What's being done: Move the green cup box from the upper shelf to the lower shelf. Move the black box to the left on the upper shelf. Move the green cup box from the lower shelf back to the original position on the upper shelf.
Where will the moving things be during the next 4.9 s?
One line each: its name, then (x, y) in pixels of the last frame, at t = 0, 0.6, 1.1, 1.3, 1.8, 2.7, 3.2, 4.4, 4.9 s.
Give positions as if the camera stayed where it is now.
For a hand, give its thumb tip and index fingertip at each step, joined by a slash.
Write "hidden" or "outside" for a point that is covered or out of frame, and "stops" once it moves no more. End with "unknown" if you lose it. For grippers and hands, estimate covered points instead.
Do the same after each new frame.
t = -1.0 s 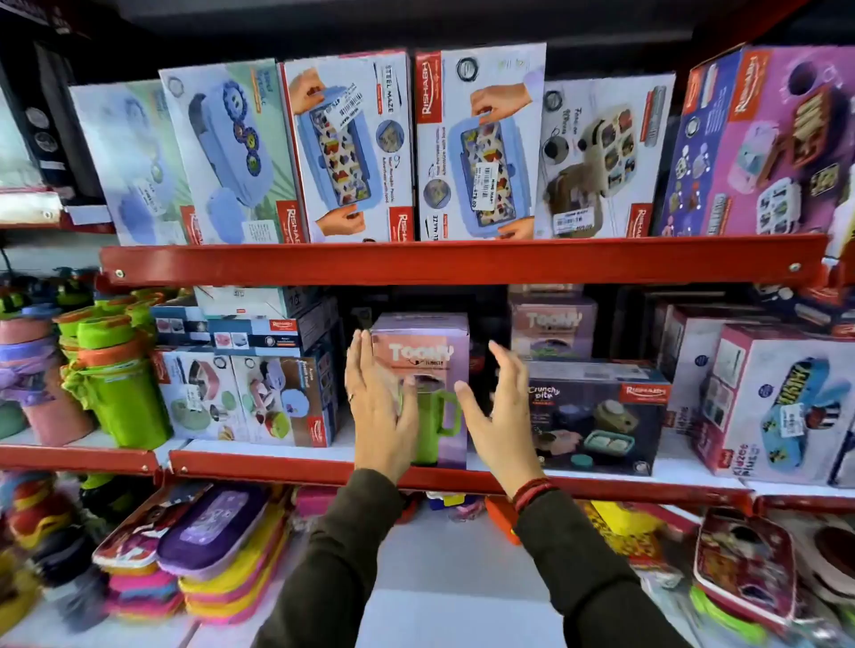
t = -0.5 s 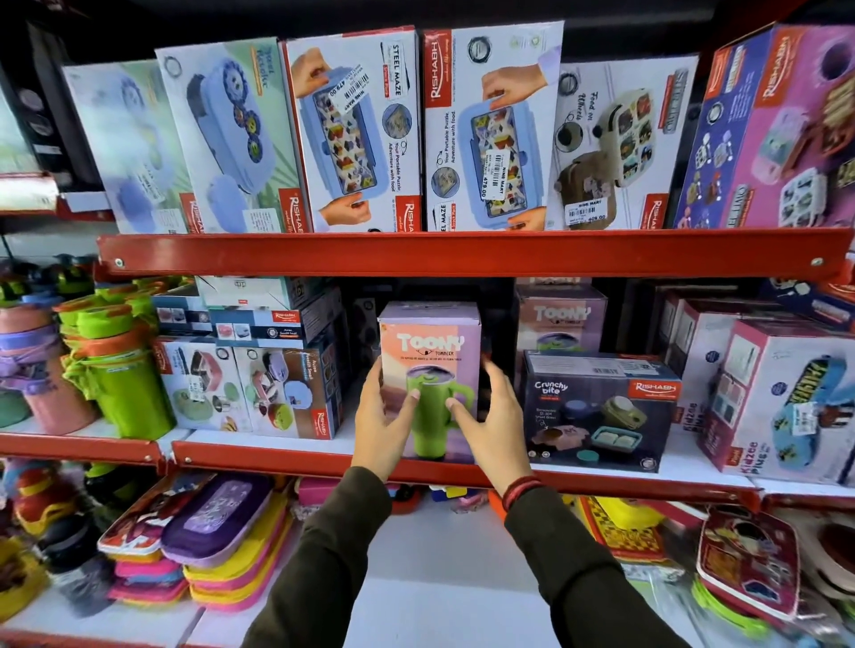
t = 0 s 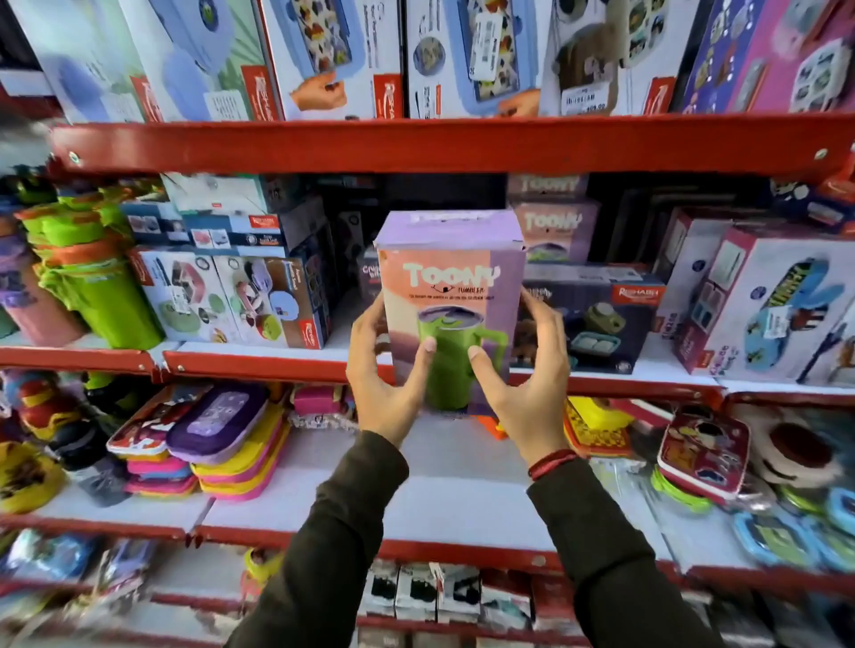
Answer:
pink and purple Toony green tumbler box: (450, 314) (477, 466) (476, 468) (479, 473) (479, 473) (479, 473) (479, 473) (487, 469) (507, 406)
black Crunchy Bite lunch box carton: (592, 318) (592, 318) (592, 318) (592, 318) (579, 311) (481, 299) (409, 309) stops
left hand: (426, 337)/(387, 297) (461, 495)/(437, 458) (465, 504)/(430, 458) (465, 438)/(431, 394) (525, 336)/(498, 299) (415, 311)/(394, 280) (359, 328)/(345, 301) (447, 484)/(439, 436) (461, 401)/(448, 366)
right hand: (479, 345)/(518, 293) (499, 499)/(519, 462) (492, 492)/(532, 450) (542, 419)/(585, 390) (620, 336)/(638, 318) (533, 323)/(557, 297) (459, 335)/(476, 315) (519, 503)/(536, 454) (551, 408)/(578, 374)

